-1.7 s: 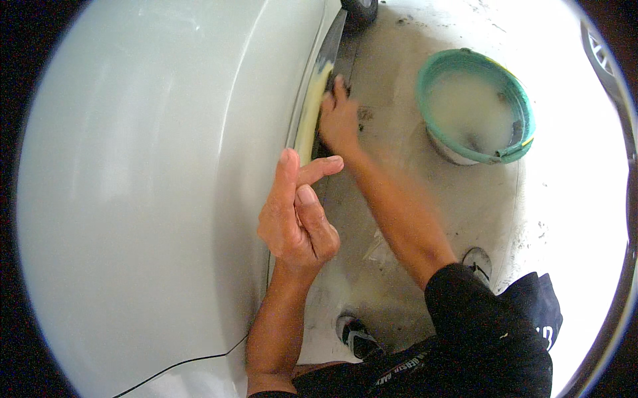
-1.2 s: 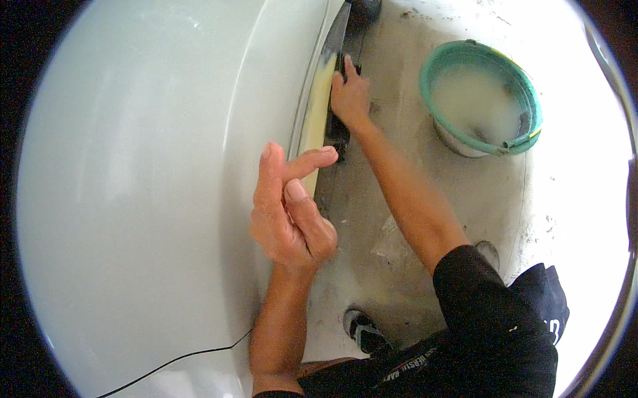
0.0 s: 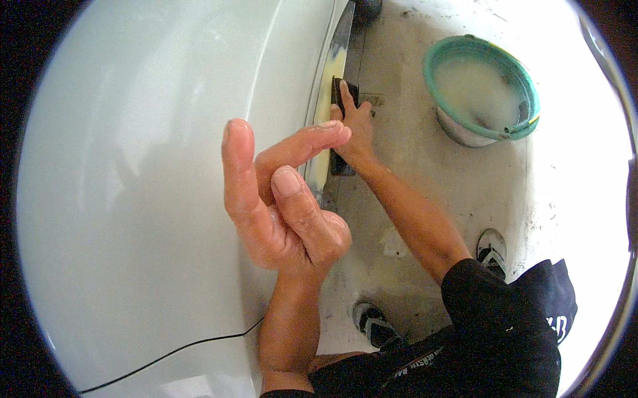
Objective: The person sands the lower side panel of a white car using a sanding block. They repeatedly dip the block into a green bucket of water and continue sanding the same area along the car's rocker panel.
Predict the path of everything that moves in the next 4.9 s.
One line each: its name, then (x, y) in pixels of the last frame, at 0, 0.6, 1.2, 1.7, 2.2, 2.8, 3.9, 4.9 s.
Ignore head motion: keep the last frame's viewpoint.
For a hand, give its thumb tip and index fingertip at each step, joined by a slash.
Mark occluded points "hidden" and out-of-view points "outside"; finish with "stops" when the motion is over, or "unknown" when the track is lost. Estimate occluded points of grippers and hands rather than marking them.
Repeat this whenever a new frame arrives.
black sanding block: (344, 126) (328, 89) (364, 113) (347, 159) (355, 159) (361, 124) (354, 91) (335, 165)
left hand: (281, 173)/(208, 116) (221, 222)/(137, 168) (296, 143)/(204, 63) (278, 140)/(173, 50) (283, 154)/(165, 73) (290, 176)/(160, 98) (262, 192)/(151, 105) unknown
right hand: (335, 99)/(348, 79) (322, 60)/(333, 44) (357, 92)/(370, 76) (341, 134)/(356, 111) (347, 140)/(361, 118) (351, 105)/(365, 84) (348, 66)/(359, 51) (324, 145)/(340, 117)

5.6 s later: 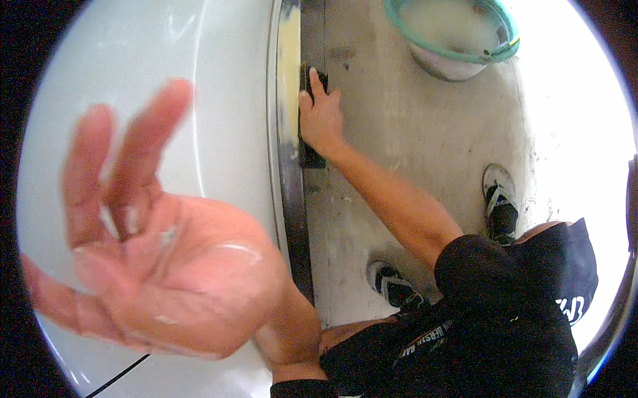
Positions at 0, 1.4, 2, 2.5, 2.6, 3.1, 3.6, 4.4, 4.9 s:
black sanding block: (314, 117) (304, 71) (319, 47) (322, 76) (321, 79) (324, 48) (329, 56) (309, 114) (307, 139)
right hand: (299, 101)/(310, 76) (288, 52)/(297, 33) (306, 24)/(318, 10) (309, 55)/(319, 37) (309, 60)/(318, 43) (312, 30)/(321, 15) (316, 38)/(328, 22) (295, 94)/(306, 66) (293, 120)/(301, 89)

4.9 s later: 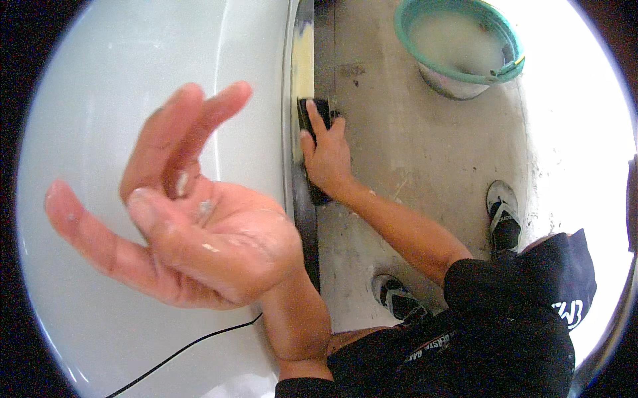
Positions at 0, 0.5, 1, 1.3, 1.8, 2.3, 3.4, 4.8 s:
black sanding block: (317, 151) (318, 92) (330, 53) (320, 101) (314, 185) (348, 105) (366, 153) (469, 55)
left hand: (142, 196)/(66, 152) (139, 141)/(74, 104) (175, 135)/(104, 103) (140, 183)/(64, 151) (195, 247)/(96, 209) (320, 140)/(313, 116) (439, 57)/(433, 54) (318, 184)/(315, 156)
right hand: (304, 132)/(313, 102) (304, 72)/(314, 49) (317, 37)/(326, 19) (307, 80)/(316, 56) (300, 169)/(306, 137) (336, 81)/(343, 65) (355, 138)/(355, 127) (440, 52)/(435, 46)

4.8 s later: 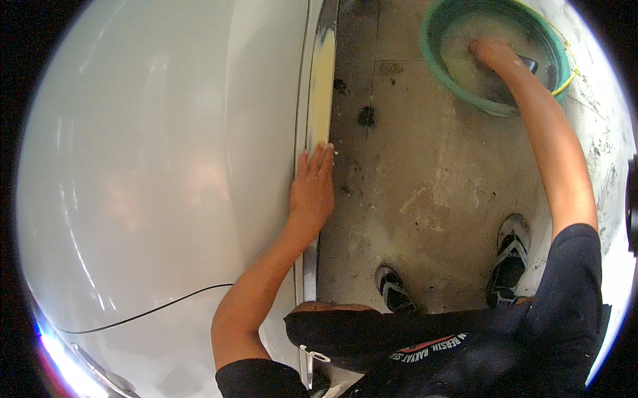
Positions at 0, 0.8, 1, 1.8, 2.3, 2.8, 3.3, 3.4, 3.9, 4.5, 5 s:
black sanding block: (513, 62) (360, 110) (363, 129) (342, 125) (340, 111) (331, 89) (339, 108) (330, 130) (338, 145) (334, 152) (348, 116)
left hand: (329, 182)/(330, 156) (304, 194)/(324, 176) (306, 202)/(324, 183) (315, 224)/(318, 200) (321, 225)/(327, 204) (317, 222)/(324, 201) (316, 230)/(323, 210) (309, 231)/(315, 211) (311, 248)/(317, 228) (317, 251)/(322, 231) (333, 224)/(328, 199)
right hand: (480, 53)/(476, 45) (342, 86)/(351, 66) (349, 107)/(359, 92) (332, 113)/(347, 91) (333, 90)/(345, 73) (325, 70)/(338, 54) (330, 91)/(343, 73) (325, 110)/(336, 88) (331, 127)/(344, 109) (323, 136)/(338, 112) (335, 99)/(351, 77)

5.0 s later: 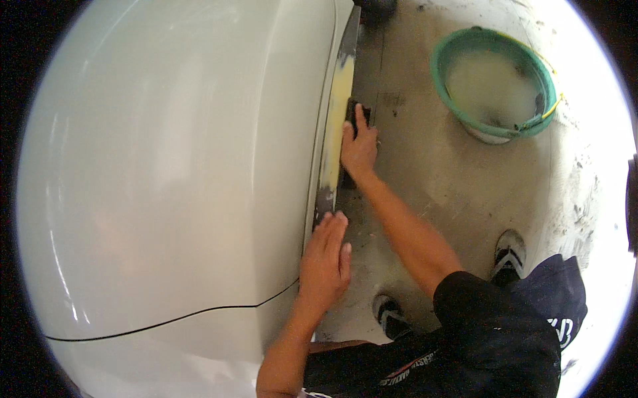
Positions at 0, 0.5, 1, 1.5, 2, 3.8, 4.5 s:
black sanding block: (355, 143) (433, 42) (503, 99) (411, 105) (372, 118) (372, 92) (375, 77)
left hand: (346, 247)/(343, 219) (364, 167)/(346, 141) (372, 169)/(352, 144) (363, 179)/(344, 154) (367, 194)/(351, 171) (371, 181)/(354, 158) (371, 183)/(354, 161)
right hand: (345, 125)/(360, 107) (425, 55)/(393, 37) (498, 101)/(487, 91) (393, 120)/(373, 91) (356, 132)/(341, 108) (354, 104)/(337, 82) (358, 83)/(340, 65)

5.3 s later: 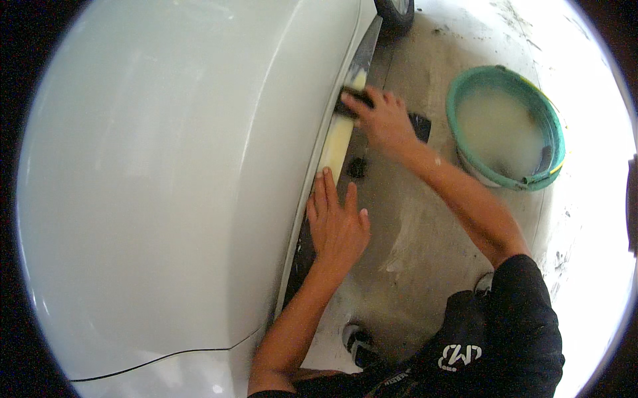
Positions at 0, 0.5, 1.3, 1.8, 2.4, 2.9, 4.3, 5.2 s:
black sanding block: (383, 114) (391, 93) (374, 151) (363, 187) (360, 205) (368, 170) (362, 195) (375, 154)
left hand: (363, 211)/(350, 185) (363, 214)/(351, 187) (373, 261)/(381, 246) (373, 272)/(380, 258) (354, 258)/(358, 242) (347, 246)/(335, 217) (330, 248)/(320, 221) (347, 238)/(336, 208)
right hand: (358, 119)/(345, 93) (362, 105)/(351, 79) (348, 171)/(330, 144) (342, 206)/(319, 180) (342, 212)/(318, 192) (347, 179)/(327, 155) (336, 212)/(316, 190) (346, 158)/(332, 133)

